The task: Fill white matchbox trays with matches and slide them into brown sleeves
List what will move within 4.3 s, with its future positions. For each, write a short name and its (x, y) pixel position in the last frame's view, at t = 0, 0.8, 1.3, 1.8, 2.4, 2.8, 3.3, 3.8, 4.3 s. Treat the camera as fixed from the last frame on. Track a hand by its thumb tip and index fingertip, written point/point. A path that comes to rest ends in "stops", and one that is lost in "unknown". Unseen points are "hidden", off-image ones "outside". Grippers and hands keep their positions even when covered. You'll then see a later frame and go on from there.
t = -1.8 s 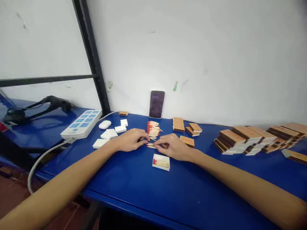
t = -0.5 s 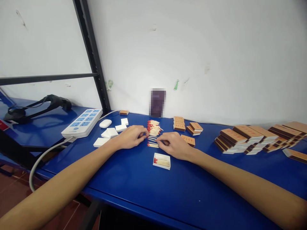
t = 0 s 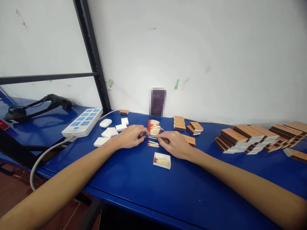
left hand: (144, 136)/(148, 136) (146, 138)/(148, 138) (144, 135)/(146, 134) (145, 135)/(147, 135) (146, 137)/(149, 138) (152, 146)/(151, 141) (151, 143)/(149, 143) (153, 143)/(152, 143) (154, 142)/(153, 140)
right hand: (159, 139)/(155, 140) (159, 140)/(156, 142) (159, 140)/(154, 137) (159, 140)/(154, 138) (160, 140)/(158, 142) (157, 142)/(157, 143) (156, 144)/(156, 146) (159, 145)/(161, 146) (158, 142)/(161, 144)

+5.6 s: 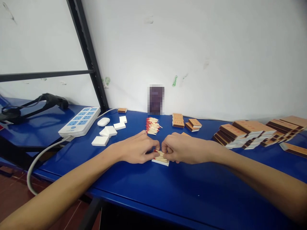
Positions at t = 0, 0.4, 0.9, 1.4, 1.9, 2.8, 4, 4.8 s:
left hand: (157, 154)/(152, 155) (155, 153)/(152, 150) (156, 153)/(152, 152) (157, 153)/(149, 153) (153, 150)/(149, 153) (145, 133)/(148, 131) stops
right hand: (167, 157)/(173, 161) (165, 153)/(169, 155) (164, 153)/(163, 154) (164, 153)/(160, 155) (166, 154)/(162, 157) (158, 138)/(157, 140) (155, 137)/(153, 138) (156, 136)/(152, 135)

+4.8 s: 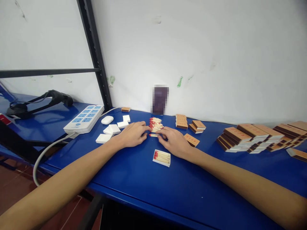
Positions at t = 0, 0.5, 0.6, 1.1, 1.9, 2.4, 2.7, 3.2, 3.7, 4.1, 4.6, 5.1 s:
brown matchbox sleeve: (192, 140) (192, 140) (192, 140) (192, 140) (192, 140) (192, 140) (192, 140) (192, 140) (192, 140) (192, 140) (191, 140) (187, 154)
small bunch of red-tipped matches: (154, 135) (155, 135) (155, 135) (154, 135) (156, 138) (157, 141) (158, 142) (162, 149) (161, 154) (162, 157) hidden hidden
left hand: (147, 134)/(151, 131) (147, 134)/(151, 132) (146, 134)/(151, 133) (147, 134)/(151, 133) (154, 137)/(152, 137) (156, 142)/(152, 142) (157, 143)/(152, 143) (161, 149)/(153, 152) (154, 150)/(157, 149) (153, 147)/(154, 149) (160, 152)/(158, 155) (160, 161)/(166, 151)
right hand: (159, 136)/(156, 135) (160, 136)/(156, 135) (159, 136)/(156, 135) (159, 136)/(156, 135) (160, 138)/(160, 141) (162, 142)/(164, 144) (161, 144)/(164, 144) (168, 151)/(173, 155) (168, 158)/(173, 163) (169, 158)/(172, 162) (188, 140)/(188, 137) (189, 160)/(176, 147)

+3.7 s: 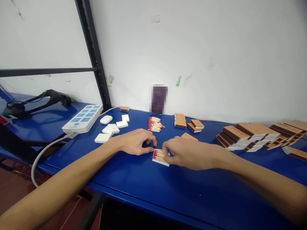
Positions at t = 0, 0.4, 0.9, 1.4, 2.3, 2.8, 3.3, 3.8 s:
white matchbox tray with matches: (161, 157) (162, 158) (162, 159) (163, 156) (163, 147) (163, 147) (165, 146) (160, 148)
brown matchbox sleeve: (189, 137) (189, 137) (189, 139) (185, 153) (180, 153) (176, 146) (169, 146) (163, 148)
left hand: (152, 149)/(156, 148) (152, 146)/(153, 148) (158, 152)/(157, 154) (159, 160)/(165, 150) (162, 152)/(166, 149) (162, 155)/(166, 144) (163, 153)/(160, 146) (161, 162)/(162, 140)
right hand: (167, 156)/(172, 161) (168, 157)/(171, 161) (186, 139)/(186, 136) (187, 158)/(175, 146) (179, 159)/(167, 144) (175, 153)/(168, 142) (170, 155)/(163, 141) (167, 156)/(162, 148)

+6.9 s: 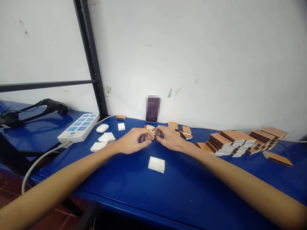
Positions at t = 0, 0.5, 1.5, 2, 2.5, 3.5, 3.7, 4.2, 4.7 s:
left hand: (150, 143)/(153, 141) (140, 138)/(142, 138) (144, 140)/(147, 138) (144, 141)/(147, 142) (151, 141)/(149, 142) (147, 145)/(146, 148) (147, 146)/(147, 146) (149, 145)/(151, 142) (150, 146)/(148, 148)
right hand: (157, 136)/(155, 135) (155, 141)/(155, 140) (155, 142)/(153, 141) (155, 141)/(152, 138) (158, 140)/(156, 138) (159, 135)/(159, 138) (161, 133)/(160, 137) (158, 137)/(158, 141) (160, 144)/(162, 146)

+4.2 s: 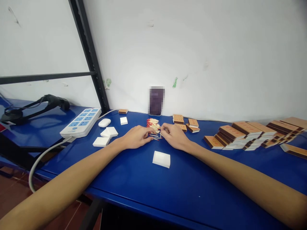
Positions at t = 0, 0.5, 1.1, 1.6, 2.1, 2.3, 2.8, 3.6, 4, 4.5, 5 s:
red-tipped match: (156, 139) (156, 139) (157, 140) (155, 143) (152, 145) (151, 146) (154, 146) stops
red-tipped match: (161, 134) (162, 133) (160, 133) (160, 133) (163, 134) (166, 140) (156, 146) (153, 142) stops
left hand: (153, 138)/(155, 135) (154, 139)/(152, 142) (156, 141)/(155, 138) (149, 141)/(154, 143) (152, 145)/(151, 145) (151, 146)/(151, 146) (148, 145)/(150, 145) (146, 130)/(151, 132) (145, 132)/(149, 134) stops
right hand: (163, 130)/(163, 134) (165, 137)/(167, 139) (163, 139)/(165, 142) (166, 133)/(160, 135) (170, 137)/(168, 140) (174, 140)/(170, 142) (163, 145)/(159, 147) (157, 142)/(155, 141) (156, 142)/(153, 141) (157, 143)/(155, 144) (157, 138)/(154, 137)

